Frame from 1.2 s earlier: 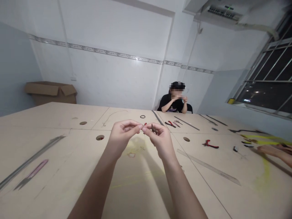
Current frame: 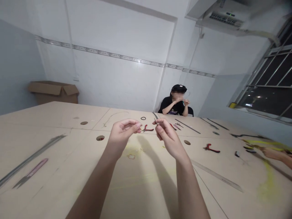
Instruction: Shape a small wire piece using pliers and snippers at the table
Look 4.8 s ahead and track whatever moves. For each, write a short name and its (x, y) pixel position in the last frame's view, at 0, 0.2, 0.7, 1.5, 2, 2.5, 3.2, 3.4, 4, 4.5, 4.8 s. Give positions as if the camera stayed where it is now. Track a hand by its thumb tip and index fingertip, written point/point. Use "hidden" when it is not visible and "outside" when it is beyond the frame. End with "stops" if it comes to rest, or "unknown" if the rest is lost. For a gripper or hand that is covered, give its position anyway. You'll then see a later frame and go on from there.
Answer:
purple thread snips: (158, 124) (155, 129) (155, 131) (152, 132) (152, 132) (152, 132) (152, 133) (152, 133) stops
left hand: (142, 124)/(142, 126) (144, 125)/(144, 128) (145, 124)/(145, 127) (146, 126)/(146, 128) (146, 127)/(146, 128) (146, 127)/(145, 128) (146, 127)/(146, 129) (146, 128)/(146, 129) (146, 128)/(145, 130) (146, 129)/(146, 131) (147, 130)/(146, 132)
right hand: (157, 126)/(153, 124) (153, 130)/(148, 127) (150, 133)/(145, 129) (149, 134)/(146, 130) (148, 135)/(146, 131) (148, 135)/(145, 131) (148, 135)/(145, 132) stops

